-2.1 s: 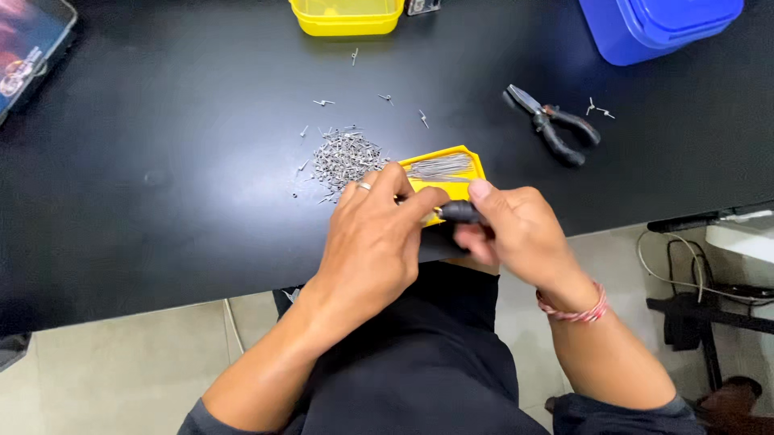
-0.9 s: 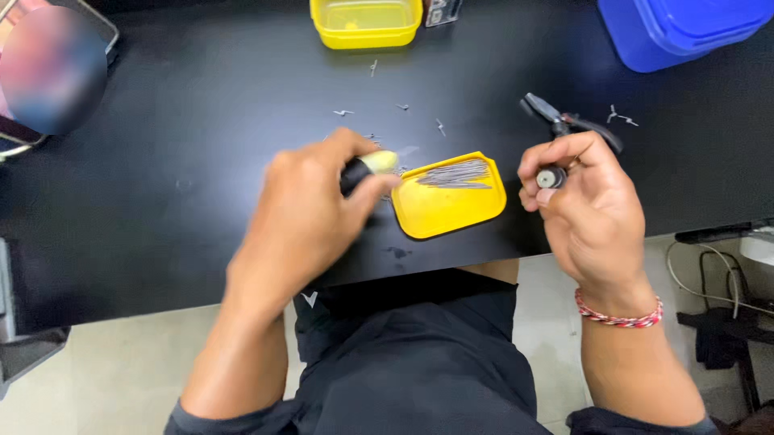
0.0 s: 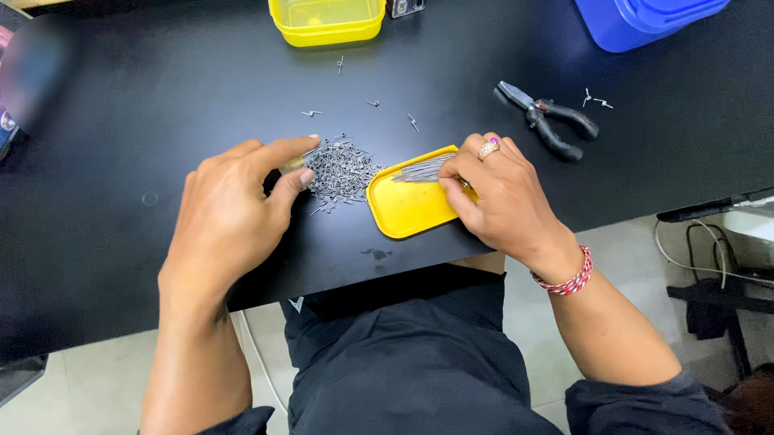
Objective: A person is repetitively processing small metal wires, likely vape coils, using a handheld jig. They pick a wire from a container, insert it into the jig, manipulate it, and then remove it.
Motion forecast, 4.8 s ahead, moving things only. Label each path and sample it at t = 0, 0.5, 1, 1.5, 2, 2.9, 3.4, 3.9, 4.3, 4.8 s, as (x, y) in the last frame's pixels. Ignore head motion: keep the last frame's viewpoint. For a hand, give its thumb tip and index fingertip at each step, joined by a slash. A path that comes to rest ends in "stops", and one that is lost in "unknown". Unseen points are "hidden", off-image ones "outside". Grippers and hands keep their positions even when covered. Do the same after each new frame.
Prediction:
black coil jig with pale yellow tip: (288, 167) (384, 238) (386, 235) (369, 230) (392, 231) (411, 236) (412, 231) (411, 224) (399, 213) (296, 174)
black cylindrical winding tool: (498, 217) (483, 249) (460, 237) (441, 227) (426, 225) (452, 231) (454, 225) (448, 215) (468, 200) (504, 180)
thin metal wire: hidden (430, 245) (411, 242) (410, 237) (417, 237) (427, 251) (427, 229) (425, 218) (431, 207) hidden
left hand: (300, 174)/(310, 145) (385, 246)/(407, 220) (391, 250)/(415, 227) (386, 236)/(396, 219) (402, 242)/(410, 225) (405, 244)/(418, 217) (396, 232)/(428, 211) (405, 222)/(437, 205) (410, 220)/(403, 199) (310, 194)/(266, 191)
right hand: (449, 174)/(449, 178) (451, 236)/(457, 245) (436, 251)/(418, 252) (435, 239)/(427, 225) (437, 229)/(428, 232) (451, 212)/(458, 249) (457, 199)/(484, 266) (449, 214)/(466, 231) (459, 214)/(461, 189) (472, 174)/(468, 172)

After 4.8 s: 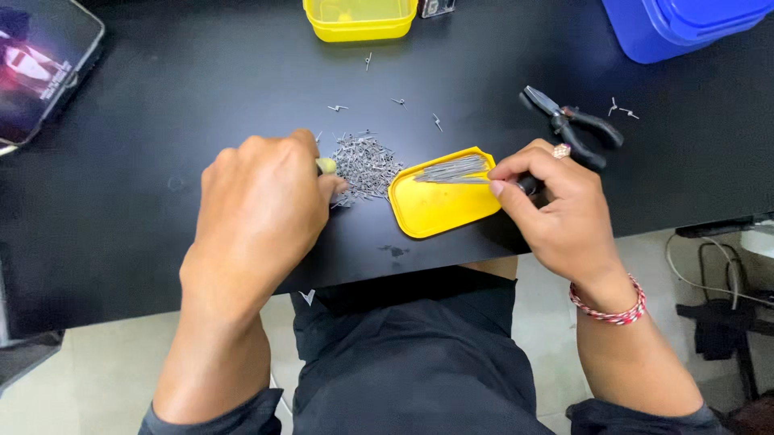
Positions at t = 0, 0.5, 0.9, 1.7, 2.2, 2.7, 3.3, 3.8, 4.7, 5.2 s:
black coil jig with pale yellow tip: (323, 168) (363, 187) (413, 217) (416, 230) (415, 226) (425, 234) (428, 220) (426, 216) (387, 189) (337, 169)
black cylindrical winding tool: (530, 185) (522, 207) (514, 227) (488, 253) (486, 217) (472, 228) (467, 215) (472, 210) (543, 172) (524, 188)
thin metal wire: hidden hidden (460, 227) (446, 233) (438, 229) (450, 242) (444, 216) (444, 213) hidden hidden
left hand: (335, 189)/(292, 184) (387, 206)/(375, 165) (418, 228)/(436, 199) (439, 241)/(445, 216) (425, 237)/(437, 218) (432, 243)/(439, 231) (421, 229)/(441, 211) (421, 223)/(443, 200) (412, 199)/(403, 175) (354, 176)/(334, 169)
right hand: (498, 178)/(494, 175) (469, 174)/(467, 178) (484, 209)/(483, 217) (453, 235)/(449, 234) (479, 224)/(473, 206) (470, 238)/(473, 215) (471, 227)/(473, 208) (471, 214)/(478, 213) (532, 189)/(554, 164) (475, 180)/(473, 181)

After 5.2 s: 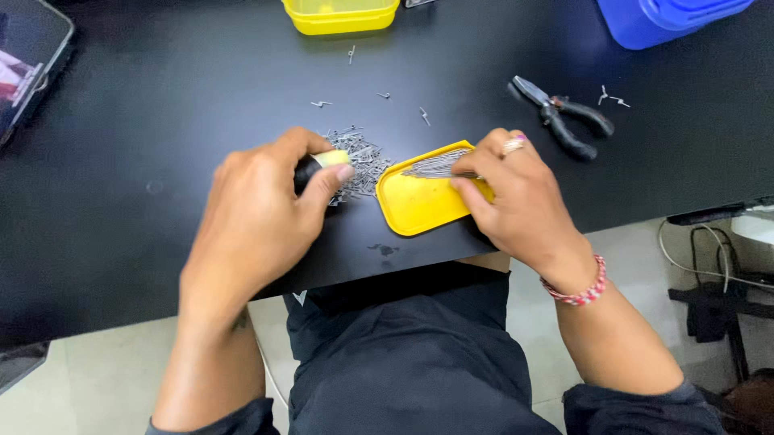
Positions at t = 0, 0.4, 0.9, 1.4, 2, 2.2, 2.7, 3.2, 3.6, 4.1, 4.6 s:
black coil jig with pale yellow tip: (319, 166) (377, 200) (413, 230) (397, 224) (408, 223) (415, 227) (425, 223) (421, 219) (423, 209) (399, 197) (292, 177)
black cylindrical winding tool: (512, 181) (496, 194) (493, 253) (470, 243) (457, 220) (462, 221) (465, 216) (460, 213) (461, 203) (538, 162) hidden
thin metal wire: hidden hidden (448, 242) (426, 225) (437, 240) (440, 245) (439, 237) (436, 213) (438, 204) (438, 184) hidden
left hand: (338, 173)/(317, 166) (392, 213)/(391, 182) (415, 242)/(440, 216) (415, 231)/(430, 211) (421, 234)/(429, 216) (420, 237)/(430, 223) (413, 224)/(441, 210) (412, 216)/(436, 206) (418, 207)/(446, 191) (425, 208)/(413, 177) (313, 190)/(271, 186)
right hand: (463, 173)/(460, 174) (470, 184)/(471, 193) (459, 238)/(459, 244) (444, 229)/(443, 224) (461, 224)/(451, 220) (459, 232)/(466, 206) (470, 207)/(473, 235) (451, 226)/(463, 202) (456, 215)/(462, 187) (523, 180)/(540, 151) (458, 174)/(460, 172)

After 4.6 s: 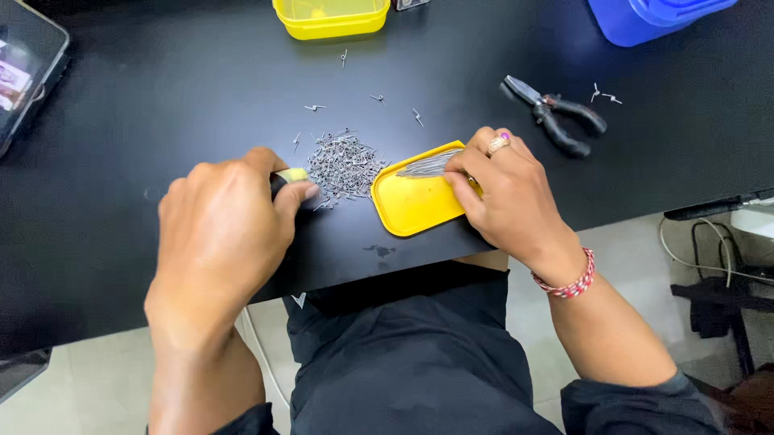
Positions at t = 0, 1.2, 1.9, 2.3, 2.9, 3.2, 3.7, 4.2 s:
black coil jig with pale yellow tip: (287, 180) (298, 184) (398, 242) (397, 242) (384, 229) (389, 227) (405, 233) (414, 225)
black cylindrical winding tool: hidden (494, 183) (473, 259) (470, 261) (457, 245) (460, 209) (452, 225) (451, 219)
thin metal wire: hidden hidden (428, 254) (423, 252) (414, 226) (413, 228) (430, 239) (428, 228)
left hand: (308, 192)/(266, 189) (315, 193)/(319, 156) (406, 253)/(429, 233) (401, 250)/(428, 235) (403, 233)/(416, 215) (399, 236)/(412, 216) (410, 241)/(420, 228) (399, 232)/(426, 216)
right hand: (452, 173)/(453, 171) (468, 175)/(469, 179) (437, 246)/(443, 253) (431, 243)/(431, 250) (433, 227)/(434, 223) (458, 220)/(457, 197) (454, 232)/(455, 213) (462, 214)/(467, 232)

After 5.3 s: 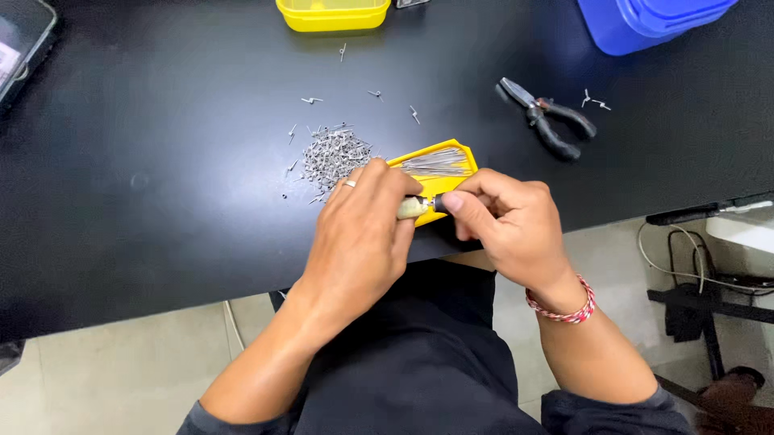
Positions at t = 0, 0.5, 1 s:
black coil jig with pale yellow tip: (409, 208) (315, 166) (347, 175)
black cylindrical winding tool: (452, 202) (515, 164) hidden
left hand: (398, 218)/(413, 195) (339, 181)/(309, 167) (369, 196)/(358, 158)
right hand: (449, 202)/(452, 205) (508, 175)/(521, 154) (449, 173)/(451, 166)

